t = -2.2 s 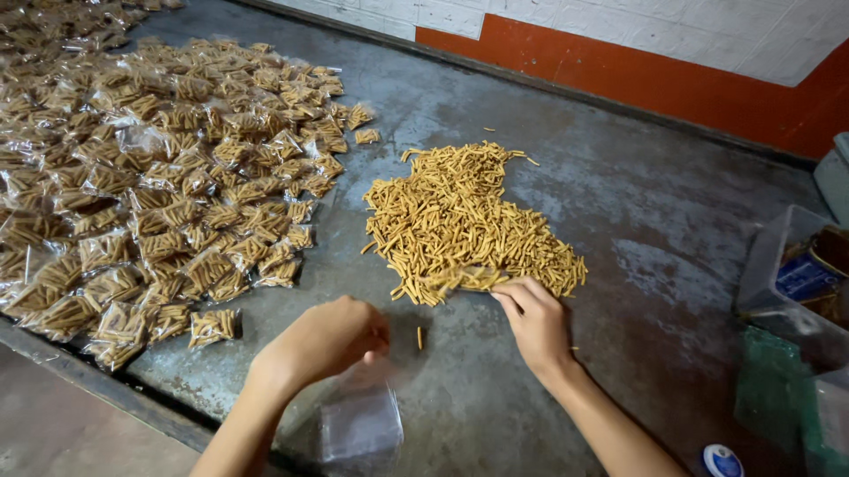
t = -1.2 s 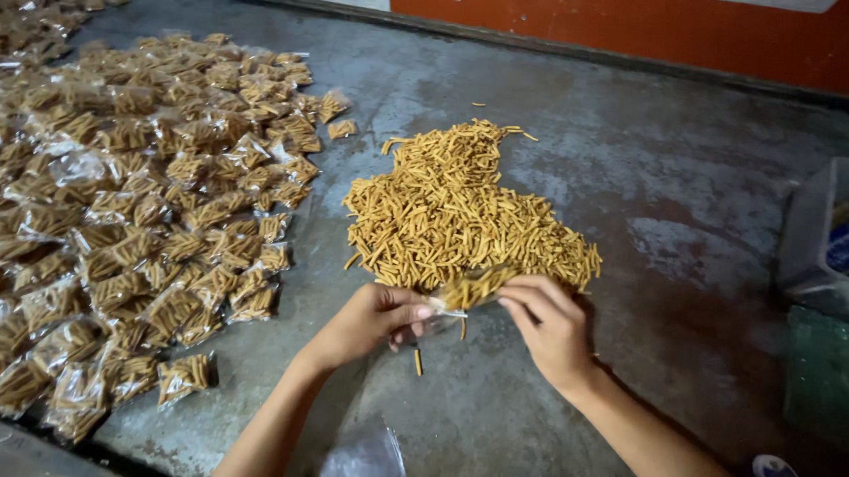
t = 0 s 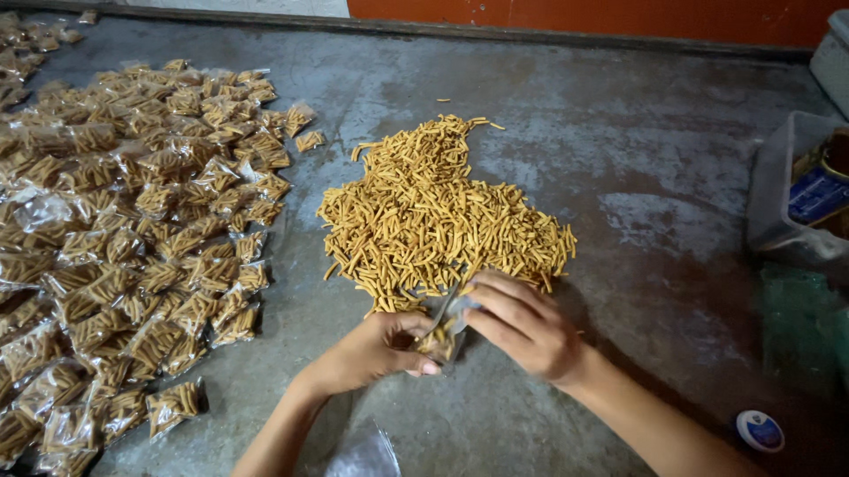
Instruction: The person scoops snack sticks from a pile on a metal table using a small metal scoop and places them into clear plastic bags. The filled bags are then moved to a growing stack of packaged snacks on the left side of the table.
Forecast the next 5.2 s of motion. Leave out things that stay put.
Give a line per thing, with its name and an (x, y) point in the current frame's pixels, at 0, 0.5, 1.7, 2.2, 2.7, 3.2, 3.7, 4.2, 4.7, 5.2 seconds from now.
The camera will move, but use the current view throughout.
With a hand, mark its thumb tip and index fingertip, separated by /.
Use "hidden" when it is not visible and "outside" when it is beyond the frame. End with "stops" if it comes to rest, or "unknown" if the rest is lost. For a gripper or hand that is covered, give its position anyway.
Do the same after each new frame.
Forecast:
small metal scoop: (451, 315) (472, 294) hidden hidden (461, 311) stops
clear plastic snack bag: (438, 343) (443, 345) (432, 334) (438, 328) (432, 317) (498, 338) (440, 308) (439, 313) (431, 303) (421, 314)
left hand: (441, 372)/(442, 355) (445, 357)/(448, 353) (445, 337)/(462, 322) (444, 333)/(454, 333) (449, 330)/(450, 312) (363, 312)/(427, 249) (428, 303)/(436, 293) (437, 325)/(436, 282) (439, 323)/(443, 276) (441, 329)/(434, 282)
right hand: (467, 320)/(464, 309) (488, 293)/(494, 289) (421, 302)/(415, 294) (426, 297)/(425, 305) (424, 271)/(433, 287) (457, 307)/(472, 317) (438, 281)/(436, 286) (442, 290)/(442, 293) (442, 258)/(438, 230) (418, 290)/(423, 296)

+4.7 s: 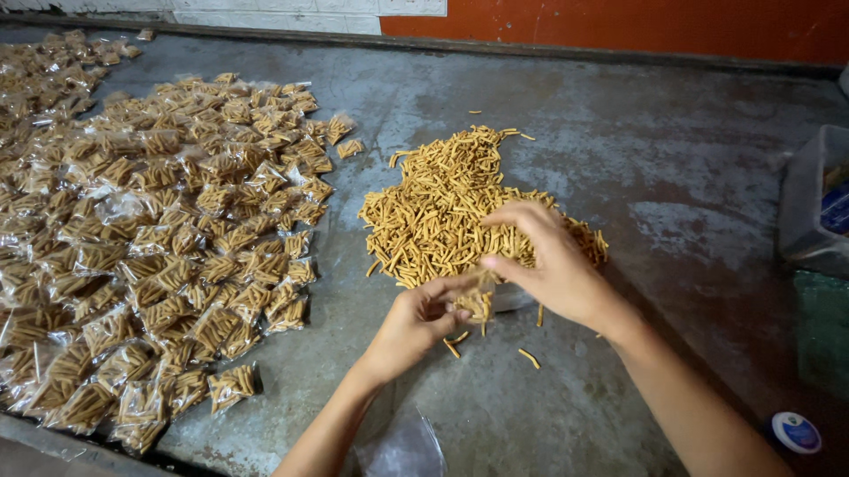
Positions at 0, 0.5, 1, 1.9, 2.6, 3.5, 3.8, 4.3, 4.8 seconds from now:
small metal scoop: (509, 299) (509, 299) (509, 299) (509, 299) (509, 299) (509, 299) (509, 299) (478, 295) (450, 289)
clear plastic snack bag: (474, 298) (463, 309) (461, 306) (459, 304) (448, 294) (340, 243) hidden hidden hidden
left hand: (480, 318)/(483, 275) (481, 324)/(473, 281) (485, 331)/(471, 269) (457, 290)/(451, 281) (454, 285)/(443, 289) (332, 240)/(348, 242) (228, 273)/(159, 287) (389, 425)/(383, 408) (391, 416)/(385, 406)
right hand: (488, 256)/(483, 230) (463, 285)/(467, 291) (464, 296)/(465, 290) (460, 288)/(462, 292) (468, 276)/(468, 278) (443, 299)/(452, 311) (423, 328)/(439, 334) (506, 300)/(509, 302) (478, 292)/(480, 289)

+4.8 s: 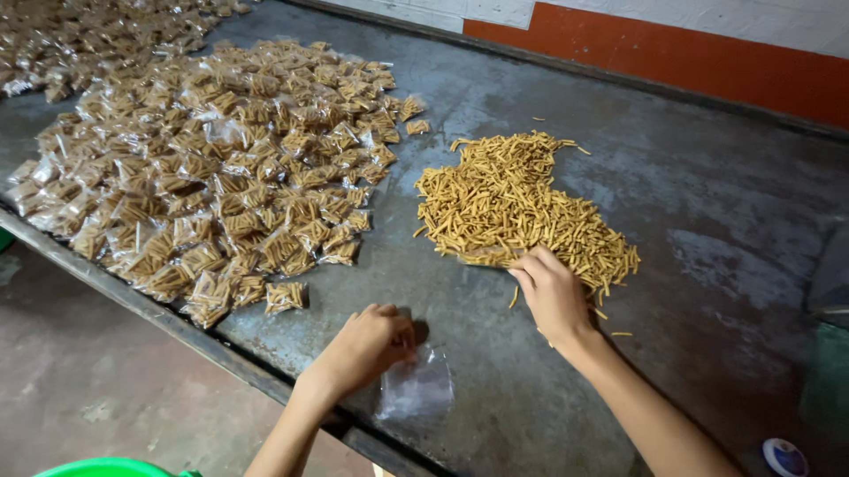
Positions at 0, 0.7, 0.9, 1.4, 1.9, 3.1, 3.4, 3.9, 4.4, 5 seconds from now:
small metal scoop: (491, 257) (528, 250) (532, 248) (530, 247) (526, 249) (507, 274) (494, 262) (538, 236) (510, 255) (510, 255)
clear plastic snack bag: (415, 376) (465, 268) (463, 282) (465, 272) (467, 277) (517, 321) (512, 319) (513, 327) (514, 321) (563, 305)
left hand: (413, 358)/(409, 349) (457, 271)/(461, 259) (465, 270)/(468, 265) (463, 265)/(464, 260) (466, 272)/(467, 259) (510, 335)/(525, 311) (516, 329)/(521, 314) (512, 331)/(525, 295) (521, 328)/(533, 286) (487, 271)/(534, 276)
right hand: (512, 271)/(514, 269) (551, 266)/(548, 265) (555, 264)/(552, 260) (554, 263)/(553, 258) (552, 264)/(553, 260) (529, 280)/(525, 281) (526, 285)/(511, 278) (561, 260)/(566, 241) (526, 304)/(520, 283) (550, 307)/(562, 315)

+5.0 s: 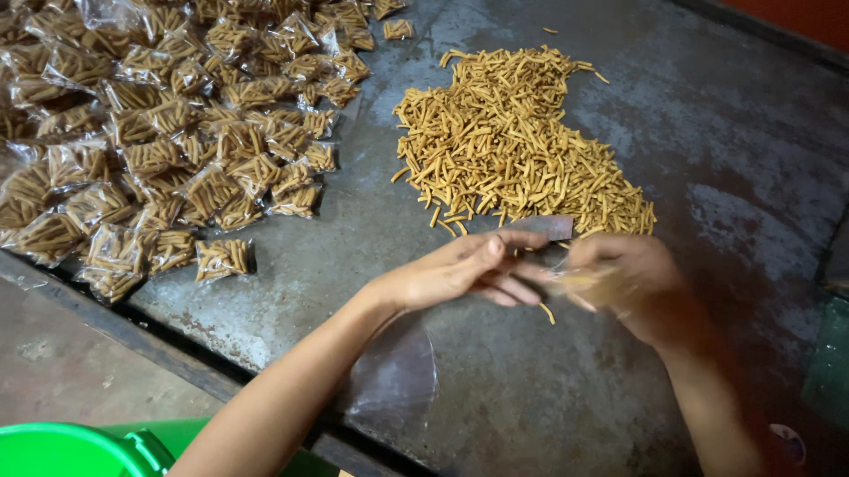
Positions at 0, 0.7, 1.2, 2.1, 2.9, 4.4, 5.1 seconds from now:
small metal scoop: (539, 229) (539, 229) (539, 229) (539, 229) (539, 229) (557, 224) (576, 225)
clear plastic snack bag: (584, 282) (518, 285) (513, 294) (539, 300) (523, 254) hidden hidden
left hand: (500, 246)/(548, 243) (524, 315)/(513, 310) (525, 316)/(526, 319) (494, 237)/(542, 236) (519, 248)/(511, 243) (379, 245)/(355, 245) (398, 311)/(386, 308)
right hand: (567, 285)/(580, 295) (546, 282)/(539, 278) (533, 297)/(529, 287) (559, 283)/(572, 298) (535, 248)/(534, 252) (575, 242)/(578, 240) (585, 231)/(591, 231)

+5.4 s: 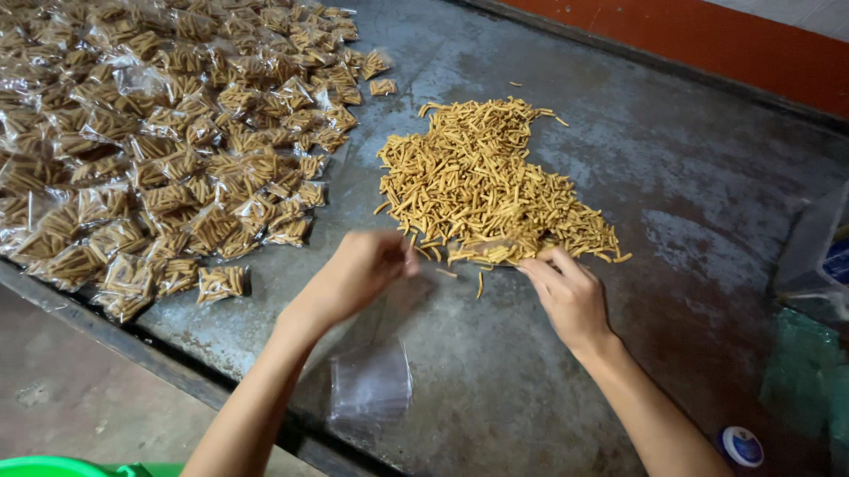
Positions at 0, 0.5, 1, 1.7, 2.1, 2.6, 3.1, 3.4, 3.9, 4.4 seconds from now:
small metal scoop: (491, 252) (510, 242) (506, 247) (523, 233) (480, 263) (520, 232) (472, 250) stops
clear plastic snack bag: (422, 274) (443, 260) (466, 257) (465, 255) (467, 280) (476, 297) (478, 301) (485, 297) (484, 292) (491, 306)
left hand: (407, 267)/(412, 263) (444, 260)/(446, 233) (454, 267)/(459, 246) (453, 256)/(452, 256) (462, 274)/(467, 266) (471, 310)/(482, 293) (485, 315)/(493, 301) (491, 312)/(499, 301) (494, 317)/(499, 297) (501, 323)/(512, 310)
right hand: (523, 268)/(521, 268) (549, 252)/(547, 248) (535, 260)/(535, 256) (555, 242)/(560, 240) (509, 274)/(503, 272) (569, 232)/(559, 239) (498, 280)/(493, 269) (507, 272)/(505, 257) (505, 268)/(499, 246) (497, 285)/(493, 281)

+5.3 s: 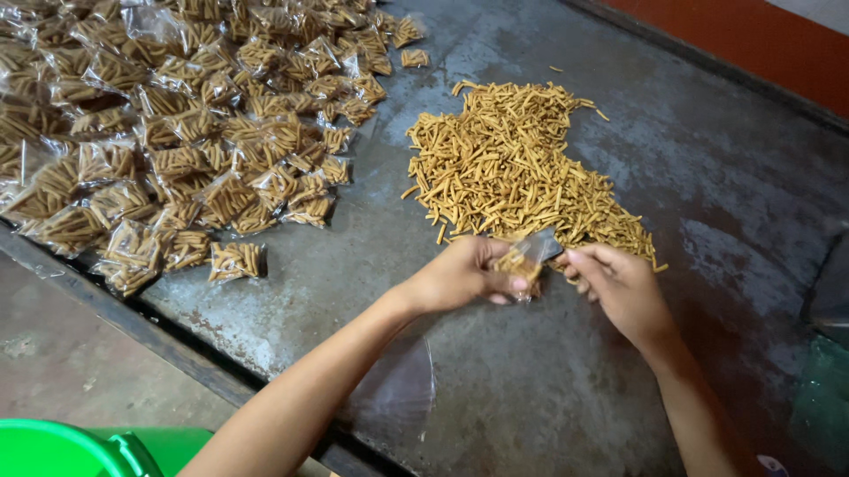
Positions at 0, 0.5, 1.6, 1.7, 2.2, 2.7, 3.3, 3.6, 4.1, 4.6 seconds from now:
clear plastic snack bag: (519, 269) (535, 300) (531, 316) (530, 319) (533, 317) (547, 330) (538, 298) (528, 304) (535, 307) (537, 313)
left hand: (532, 289)/(535, 272) (539, 321)/(551, 299) (537, 329)/(542, 325) (539, 333)/(543, 331) (535, 338)/(554, 304) (485, 208)/(544, 218) (539, 317)/(519, 313) (528, 308)/(538, 318) (540, 317)/(543, 325) (541, 336)/(557, 314)
right hand: (574, 255)/(567, 260) (544, 270)/(537, 267) (570, 288)/(553, 287) (557, 295)/(545, 291) (576, 274)/(583, 259) (586, 319)/(596, 323) (579, 283)/(569, 282) (561, 295)/(548, 295) (559, 291)/(563, 296) (547, 307)/(550, 285)

